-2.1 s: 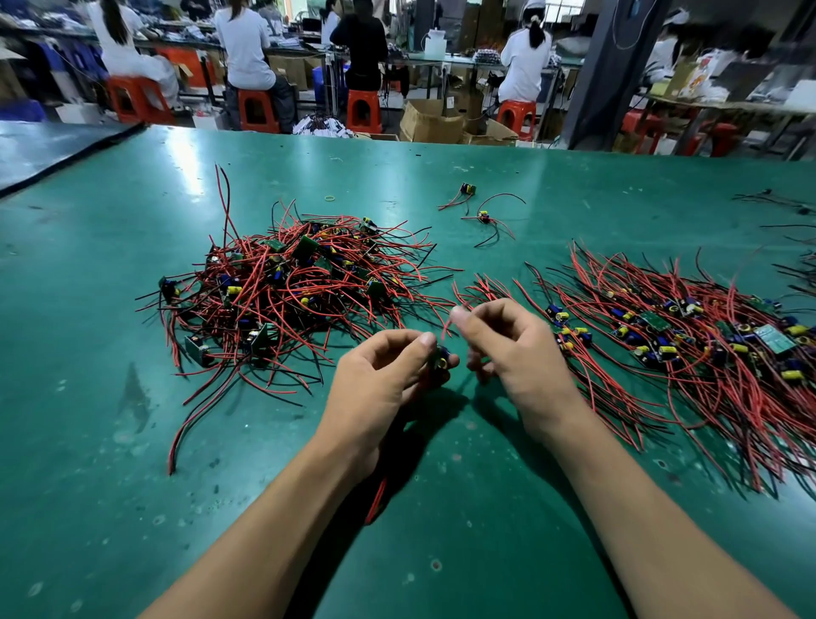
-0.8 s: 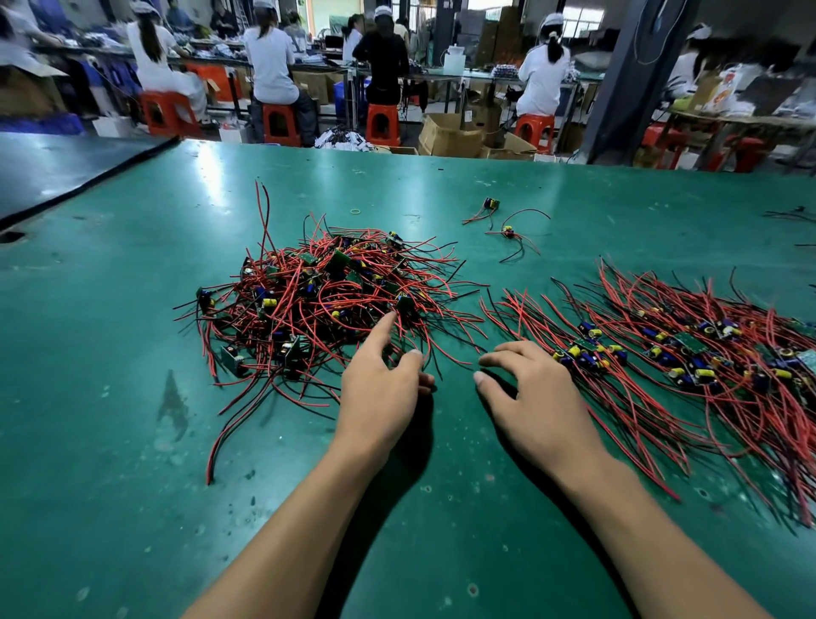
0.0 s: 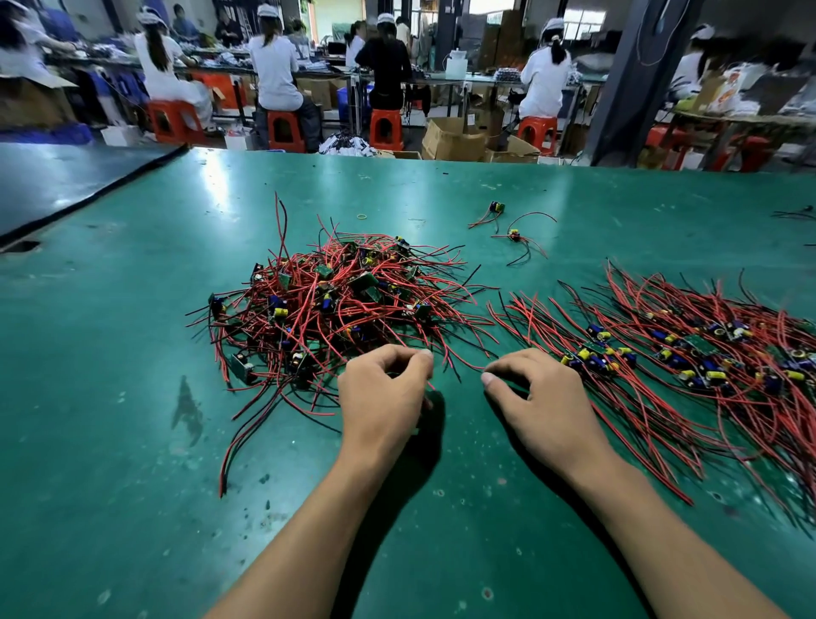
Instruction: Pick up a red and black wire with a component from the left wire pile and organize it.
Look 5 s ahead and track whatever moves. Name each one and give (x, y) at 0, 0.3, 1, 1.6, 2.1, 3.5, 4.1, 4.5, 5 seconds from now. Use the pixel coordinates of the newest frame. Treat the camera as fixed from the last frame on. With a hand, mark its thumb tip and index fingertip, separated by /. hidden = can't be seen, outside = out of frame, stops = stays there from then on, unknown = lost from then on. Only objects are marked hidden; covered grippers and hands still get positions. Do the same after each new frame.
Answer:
small circuit board with red and black wires: hidden hidden (419, 396) (464, 336) (572, 331) (478, 369) (491, 388) (486, 394) (478, 418)
left hand: (428, 355)/(434, 370) (469, 378)/(465, 401) (570, 434)/(550, 387) (430, 347)/(436, 362) (466, 359)/(472, 368) (483, 373)/(441, 389) (494, 363)/(490, 378) (499, 394)/(511, 390) (487, 389)/(501, 403)
right hand: (486, 376)/(485, 373) (484, 377)/(483, 370) (490, 412)/(491, 394) (528, 322)/(522, 326) (569, 305)/(550, 311) (481, 353)/(467, 364) (480, 364)/(476, 362) (485, 357)/(489, 354) (483, 363)/(486, 359)

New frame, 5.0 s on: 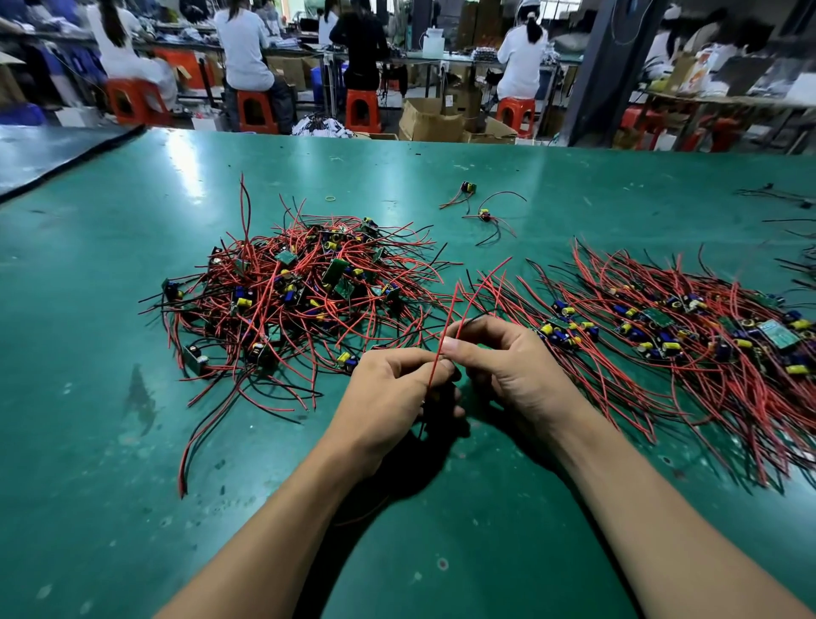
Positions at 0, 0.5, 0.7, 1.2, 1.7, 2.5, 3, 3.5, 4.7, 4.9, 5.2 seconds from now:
small circuit board with red and black wires: (440, 396) (439, 395) (437, 395) (436, 401) (437, 402) (434, 396) (436, 404) (438, 405) (418, 344) (418, 341) (429, 335)
left hand: (449, 367)/(462, 380) (447, 360)/(458, 367) (444, 364)/(457, 373) (447, 373)/(457, 384) (447, 375)/(457, 384) (442, 361)/(457, 372) (449, 378)/(458, 389) (453, 379)/(464, 392) (407, 307)/(407, 313) (416, 315)/(409, 314) (424, 320)/(409, 312)
right hand: (444, 341)/(448, 337) (434, 344)/(430, 358) (437, 342)/(430, 353) (465, 332)/(452, 329) (490, 323)/(482, 313) (436, 343)/(425, 349) (496, 302)/(496, 317) (518, 293)/(511, 314) (405, 371)/(414, 370) (401, 356)/(410, 365) (431, 313)/(414, 346)

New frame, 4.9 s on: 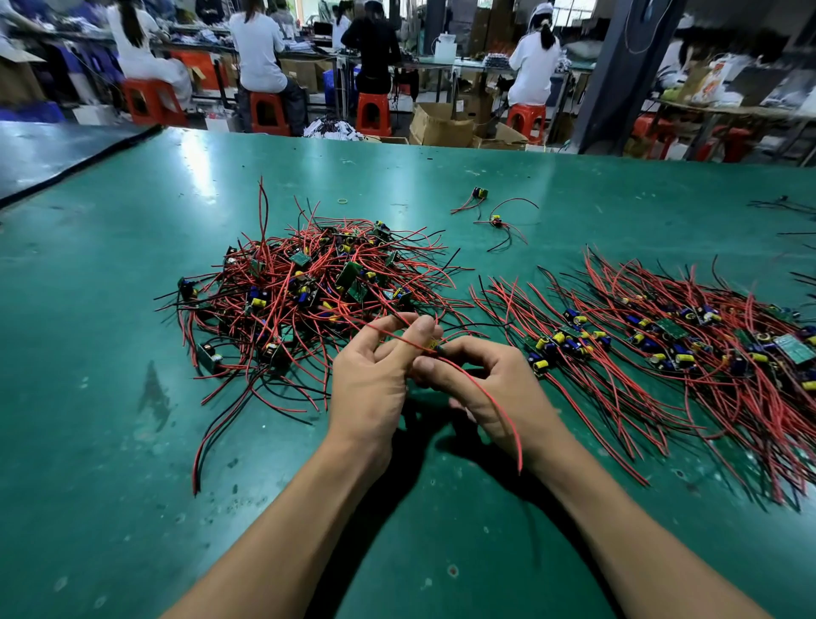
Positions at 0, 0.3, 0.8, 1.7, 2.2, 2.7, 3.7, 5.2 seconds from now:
small circuit board with red and black wires: (432, 346) (443, 340) (450, 330) (465, 411) (461, 399) (465, 425) (467, 428) (460, 433)
left hand: (431, 320)/(423, 319) (438, 325)/(422, 317) (450, 340)/(445, 318) (477, 377)/(489, 383) (462, 372)/(475, 375) (481, 398)/(492, 403) (480, 405)/(491, 411) (489, 412)/(497, 422)
right hand: (415, 361)/(423, 369) (446, 319)/(428, 351) (491, 306)/(475, 318) (466, 319)/(462, 349) (450, 348)/(449, 364) (478, 317)/(483, 343) (527, 303)/(550, 333) (516, 307)/(536, 340)

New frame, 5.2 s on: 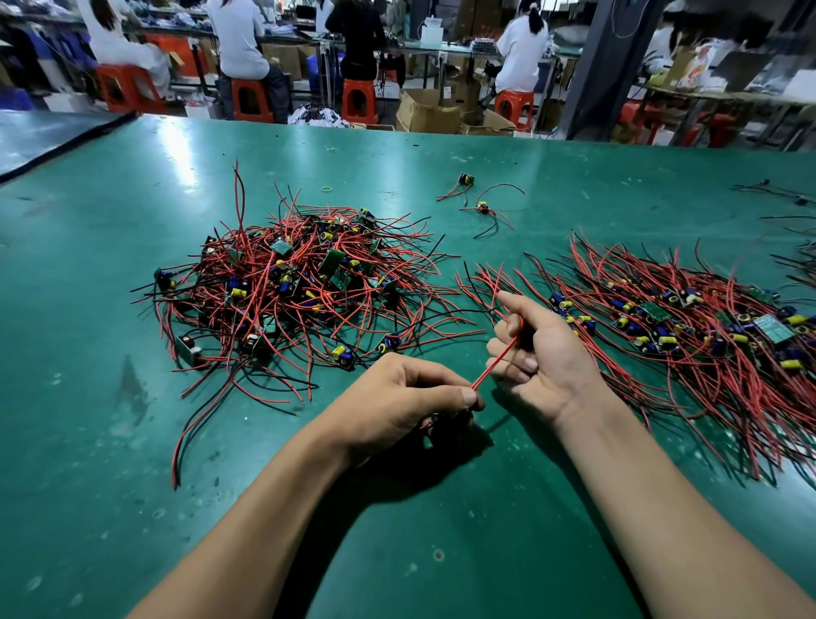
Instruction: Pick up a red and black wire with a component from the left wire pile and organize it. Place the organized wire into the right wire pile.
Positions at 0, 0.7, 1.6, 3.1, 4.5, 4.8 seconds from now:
small circuit board with red and black wires: (444, 419) (439, 376) (524, 309) hidden hidden hidden
small circuit board with red and black wires: (389, 342) hidden (379, 345) (408, 311) (458, 357) (464, 361)
left hand: (472, 397)/(480, 407) (415, 312)/(453, 350) (407, 333)/(411, 327) (412, 313)/(405, 296) (455, 366)/(452, 331) (460, 357)/(459, 350)
right hand: (499, 293)/(518, 325) (528, 261)/(481, 299) (502, 303)/(516, 288) (455, 315)/(442, 312) (456, 319)/(452, 314) (452, 325)/(447, 321)

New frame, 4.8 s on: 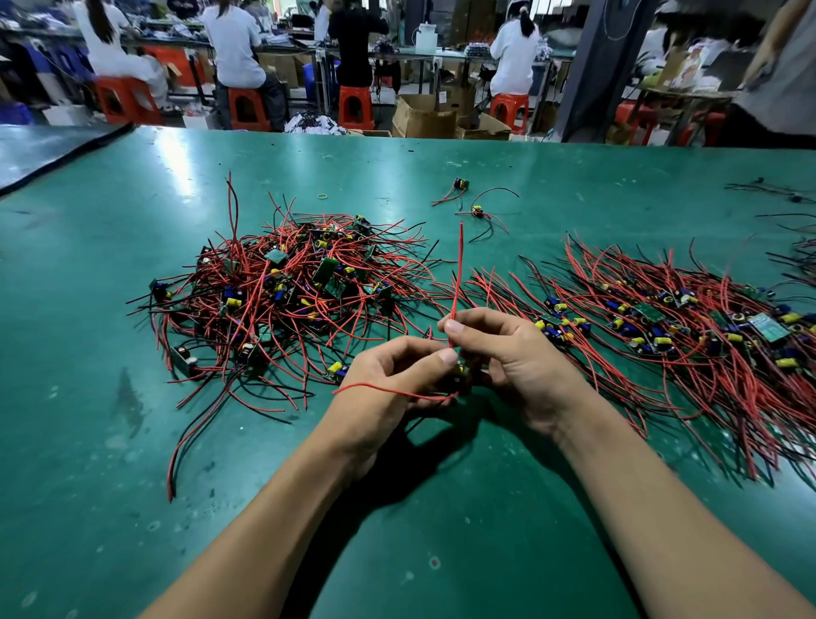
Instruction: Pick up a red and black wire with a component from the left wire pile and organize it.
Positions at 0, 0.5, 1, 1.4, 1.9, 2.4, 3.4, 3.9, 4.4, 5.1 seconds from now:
small circuit board with red and black wires: (459, 368) (446, 387) (438, 386) (436, 390) (439, 393) (435, 402) (438, 405) (437, 406) (409, 339) (419, 325)
left hand: (455, 363)/(455, 356) (443, 365)/(460, 366) (448, 366)/(458, 371) (447, 370)/(455, 374) (450, 374)/(457, 378) (451, 381)/(460, 384) (453, 384)/(459, 390) (454, 386)/(460, 388) (409, 315)/(415, 314) (410, 321)/(407, 316)
right hand: (446, 332)/(441, 328) (431, 350)/(427, 345) (457, 313)/(452, 335) (483, 296)/(473, 310) (503, 286)/(489, 302) (528, 275)/(524, 294) (490, 298)/(486, 314) (510, 283)/(500, 311) (427, 342)/(423, 357) (431, 315)/(421, 334)

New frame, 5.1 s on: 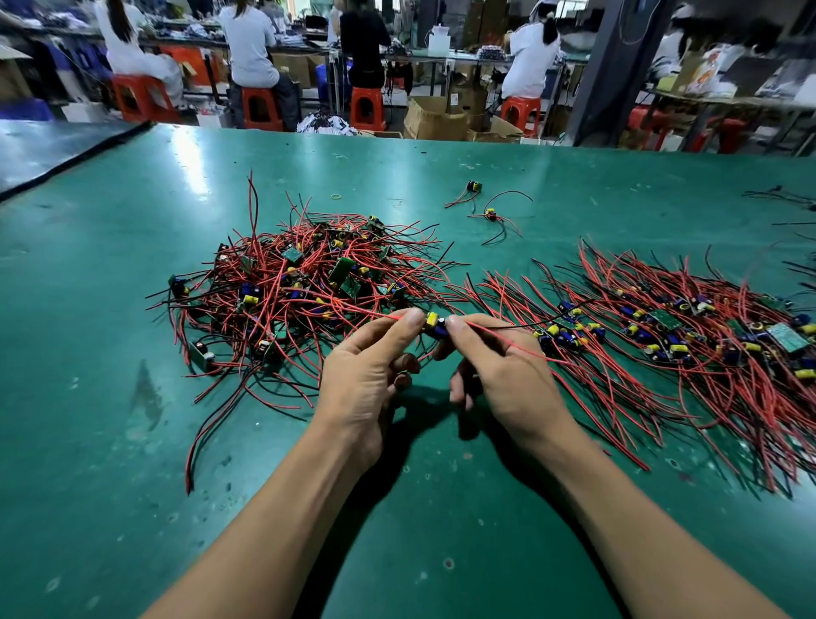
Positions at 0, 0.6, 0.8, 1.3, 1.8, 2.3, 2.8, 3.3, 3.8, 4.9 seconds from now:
small circuit board with red and black wires: (436, 325) (467, 365) (469, 370) (475, 382) (473, 393) (454, 394) (467, 417) (460, 415) (456, 406) (451, 414)
left hand: (428, 322)/(424, 316) (462, 353)/(472, 359) (461, 362)/(474, 354) (474, 382)/(475, 366) (472, 375)/(476, 375) (456, 374)/(461, 379) (475, 400)/(477, 403) (469, 399)/(474, 401) (465, 386)/(472, 388) (463, 397)/(471, 401)
right hand: (448, 317)/(437, 335) (459, 343)/(471, 360) (460, 345)/(457, 347) (454, 336)/(477, 345) (448, 348)/(473, 355) (442, 340)/(437, 357) (485, 311)/(487, 327) (492, 306)/(481, 313) (462, 340)/(447, 341) (506, 296)/(525, 320)

